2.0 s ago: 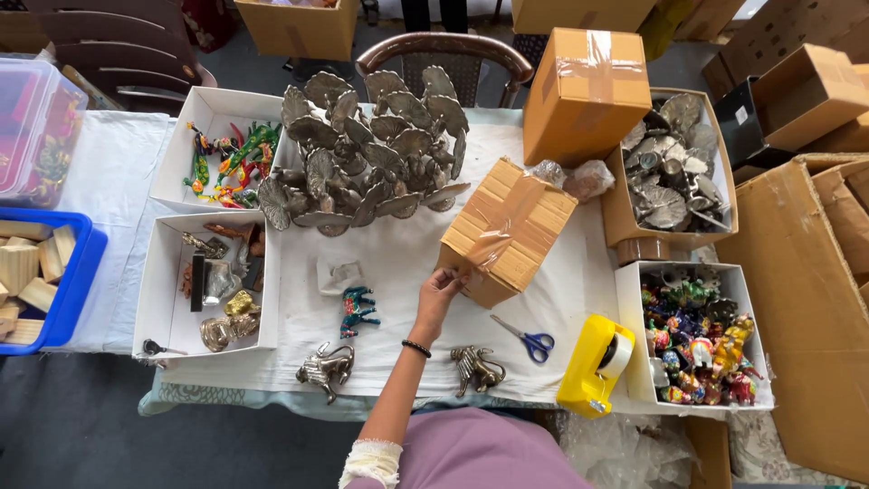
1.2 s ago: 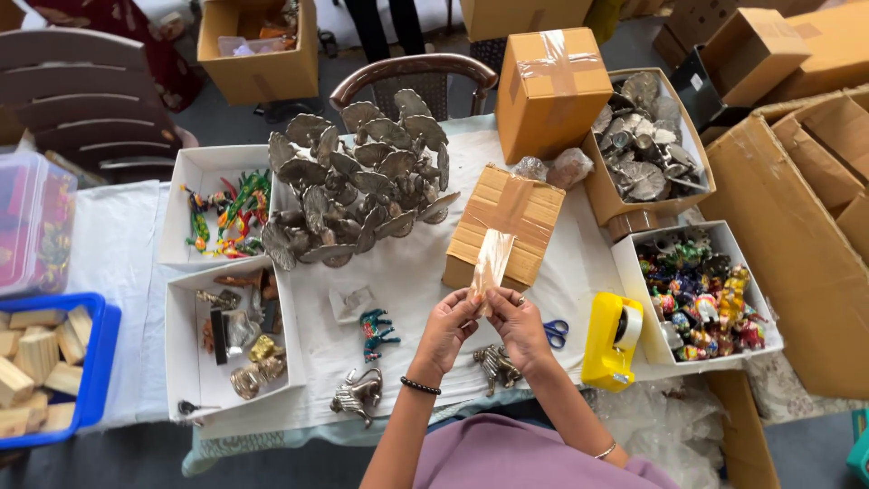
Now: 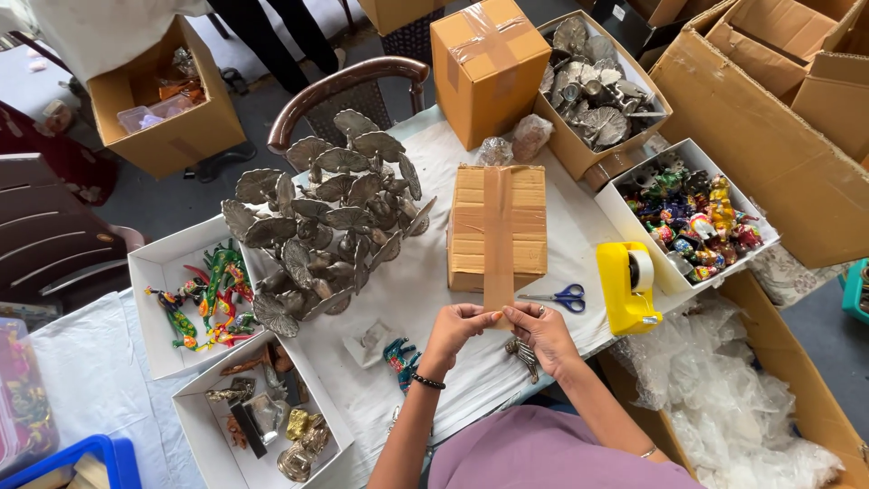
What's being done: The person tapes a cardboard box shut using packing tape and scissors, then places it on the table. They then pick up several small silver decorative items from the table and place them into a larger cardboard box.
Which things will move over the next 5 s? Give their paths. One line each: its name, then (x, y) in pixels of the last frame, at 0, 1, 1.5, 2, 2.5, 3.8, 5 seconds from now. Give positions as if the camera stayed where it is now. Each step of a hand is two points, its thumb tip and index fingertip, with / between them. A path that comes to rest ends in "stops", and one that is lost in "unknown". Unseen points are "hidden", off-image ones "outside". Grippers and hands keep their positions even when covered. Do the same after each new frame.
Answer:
strip of brown packing tape: (498, 274) (503, 262) (505, 260) (498, 273) (496, 285) (490, 257) (490, 257)
left hand: (498, 317)/(494, 318) (503, 298)/(505, 305) (489, 259)/(491, 268) (473, 286)/(473, 231) (510, 203)/(504, 169) (504, 321)/(480, 300) (486, 283)/(480, 279)
right hand: (511, 309)/(508, 306) (526, 291)/(517, 290) (526, 285)/(520, 284) (511, 309)/(505, 303) (505, 309)/(501, 305) (511, 178)/(505, 160) (536, 317)/(529, 310)

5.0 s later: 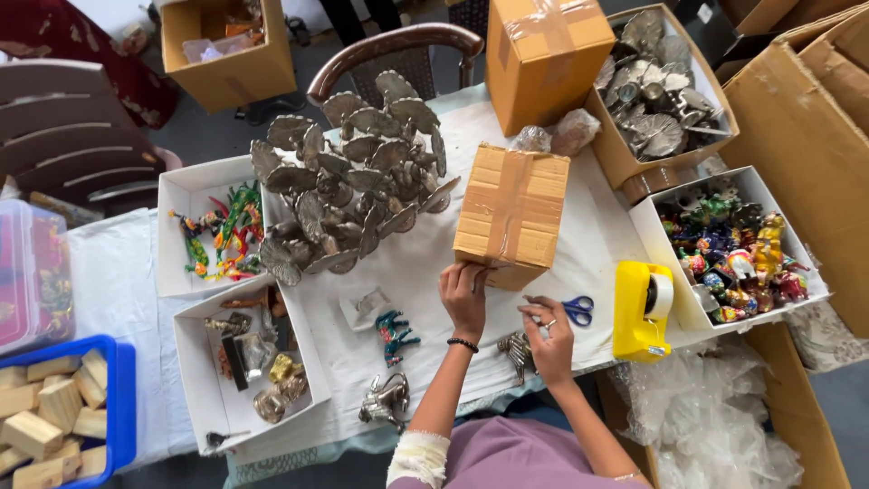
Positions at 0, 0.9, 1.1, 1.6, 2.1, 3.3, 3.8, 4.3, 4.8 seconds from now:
small taped cardboard box: (512, 215) (515, 208) (514, 207) (517, 217) (512, 213) (509, 206) (506, 204) (509, 219) (531, 265)
strip of brown packing tape: (501, 251) (501, 251) (501, 251) (497, 258) (496, 261) (502, 249) (502, 249) (502, 249) (526, 265)
left hand: (484, 271)/(478, 266) (477, 269)/(476, 260) (483, 276)/(484, 269) (487, 286)/(488, 285) (485, 288)/(480, 278) (481, 271)/(472, 271) (463, 309)/(453, 320) (540, 303)/(481, 272) (457, 302)/(451, 274)
right hand: (527, 315)/(522, 307) (582, 322)/(575, 315) (588, 320)/(582, 312) (511, 291)/(506, 282) (503, 289)/(506, 285) (526, 294)/(540, 304) (503, 303)/(479, 273) (535, 155)/(557, 166) (542, 189)/(517, 203)

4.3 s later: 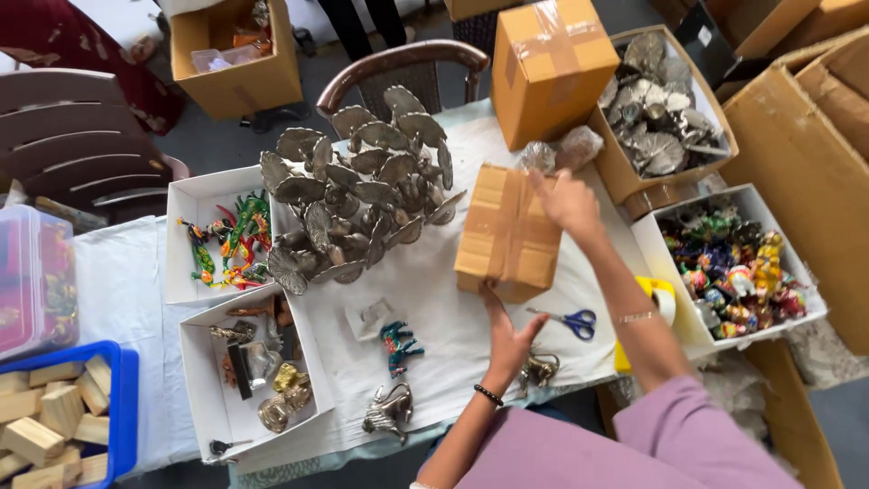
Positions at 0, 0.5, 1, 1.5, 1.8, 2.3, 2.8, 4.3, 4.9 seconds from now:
small taped cardboard box: (509, 231) (540, 277) (539, 256) (558, 271) stops
strip of brown packing tape: (502, 264) (524, 277) (531, 278) (522, 292) (522, 292) (517, 292) (553, 312) (579, 321) (577, 318)
left hand: (538, 314)/(480, 282) (456, 311)/(451, 284) (423, 226)/(457, 218) (486, 331)/(460, 317) (489, 345)/(476, 339) (497, 355)/(502, 351) (551, 326)/(549, 335) (612, 351)/(618, 344) (611, 355)/(619, 354)
right hand: (536, 169)/(557, 180) (542, 201)/(517, 215) (583, 257)/(554, 245) (566, 310)/(567, 302) (525, 326)/(527, 335) (521, 315)/(512, 313) (563, 344)/(560, 344) (554, 334)/(571, 304) (602, 303)/(580, 317)

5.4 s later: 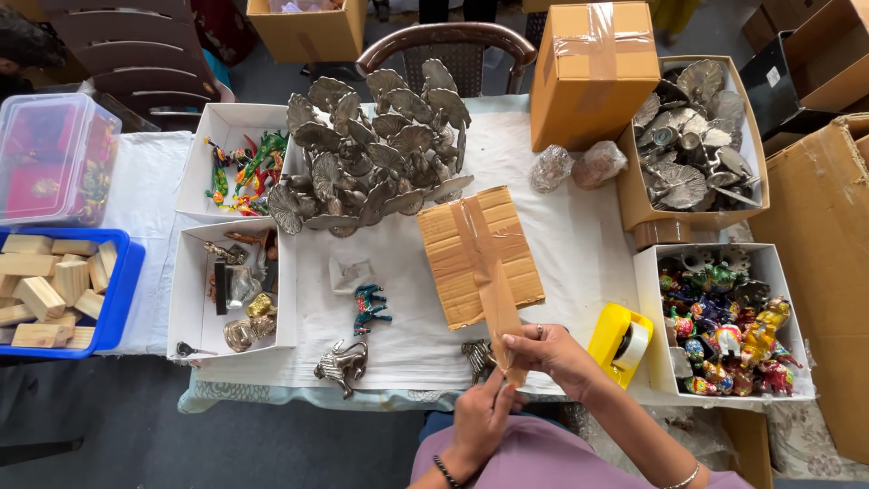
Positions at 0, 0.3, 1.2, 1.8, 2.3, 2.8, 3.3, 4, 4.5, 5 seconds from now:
strip of brown packing tape: (501, 316) (501, 314) (509, 317) (507, 319) (513, 326) (517, 334) (512, 335) (489, 284) stops
left hand: (509, 382)/(511, 364) (456, 333)/(462, 304) (492, 250)/(504, 221) (490, 256)/(501, 223) (491, 319)/(511, 267) (491, 313)/(520, 289) (495, 320)/(525, 303) (466, 315)/(499, 308) (459, 343)/(480, 322) (416, 387)/(415, 378)
right hand: (510, 339)/(500, 341) (511, 338)/(502, 340) (530, 369)/(534, 363) (527, 371)/(527, 366) (528, 361)/(531, 359) (529, 360)/(535, 360) (519, 354)/(521, 352) (497, 318)/(497, 313) (473, 205)/(481, 166) (481, 332)/(481, 304)

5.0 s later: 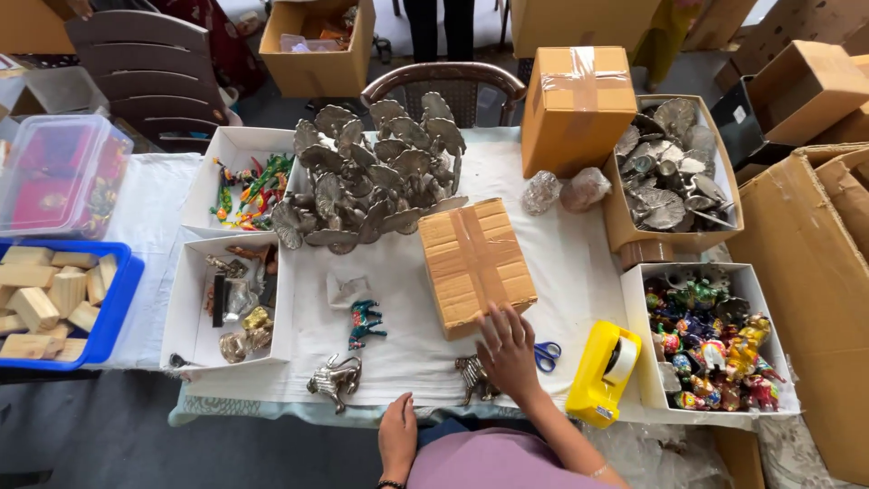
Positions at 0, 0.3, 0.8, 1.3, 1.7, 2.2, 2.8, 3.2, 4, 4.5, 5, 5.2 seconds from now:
small taped cardboard box: (477, 266) (472, 272) (480, 265) (467, 257) (462, 248) (470, 247) (459, 243) stops
strip of brown packing tape: (489, 292) (489, 292) (493, 288) (474, 276) (463, 252) (469, 245) (464, 242) stops
tray of silver peacock figurines: (371, 177) (371, 177) (371, 177) (371, 177) (371, 177) (367, 177) (369, 170) (365, 166) (355, 160) (356, 158) (365, 170) (362, 165)
left hand: (413, 403)/(411, 395) (415, 328)/(419, 318) (437, 246)/(424, 220) (423, 243)/(415, 219) (428, 253)/(420, 227) (440, 254)/(432, 249) (438, 260)/(428, 243) (438, 264)/(429, 244) (437, 266)/(426, 245) (431, 262)/(423, 240) stops
right hand: (477, 343)/(477, 314) (509, 324)/(523, 297) (538, 269)/(526, 263) (538, 192)/(537, 178) (499, 169)/(502, 153) (447, 142)/(425, 115) (432, 151)/(415, 131) (422, 125)/(428, 113) (414, 99)/(408, 119) (414, 123)/(434, 99) (440, 148)/(436, 159) (437, 144)/(436, 157)

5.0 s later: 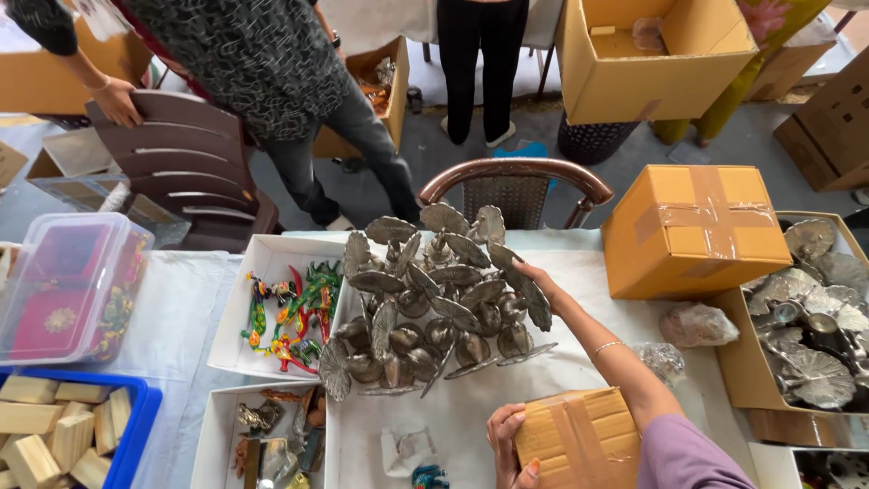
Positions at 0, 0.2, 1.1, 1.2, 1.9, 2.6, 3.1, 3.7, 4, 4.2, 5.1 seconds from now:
small taped cardboard box: (576, 440) (582, 442) (583, 448) (582, 449) (592, 470) (602, 483) (673, 448) (612, 231) (628, 210) (627, 205) (628, 216)
strip of brown packing tape: (587, 456) (593, 459) (594, 471) (594, 471) outside outside (693, 487) (630, 262) (637, 239) (634, 226) (635, 231)
left hand: (538, 459)/(521, 414) (540, 461)/(523, 413) (535, 459)/(518, 412) (536, 459)/(520, 413) (539, 466)/(519, 415) (502, 445)/(515, 436) (549, 376)/(571, 377) (536, 220)/(559, 220) (544, 206)/(571, 207) (550, 205)/(574, 206) (542, 281)/(557, 258)
right hand: (515, 261)/(504, 264) (513, 258)/(504, 265) (506, 277)/(498, 287) (511, 270)/(502, 281) (549, 271)/(549, 268) (659, 482)/(651, 444) (745, 462)/(722, 449) (672, 243)/(671, 204) (701, 212)/(671, 194) (697, 197)/(672, 192) (643, 437)/(640, 419)

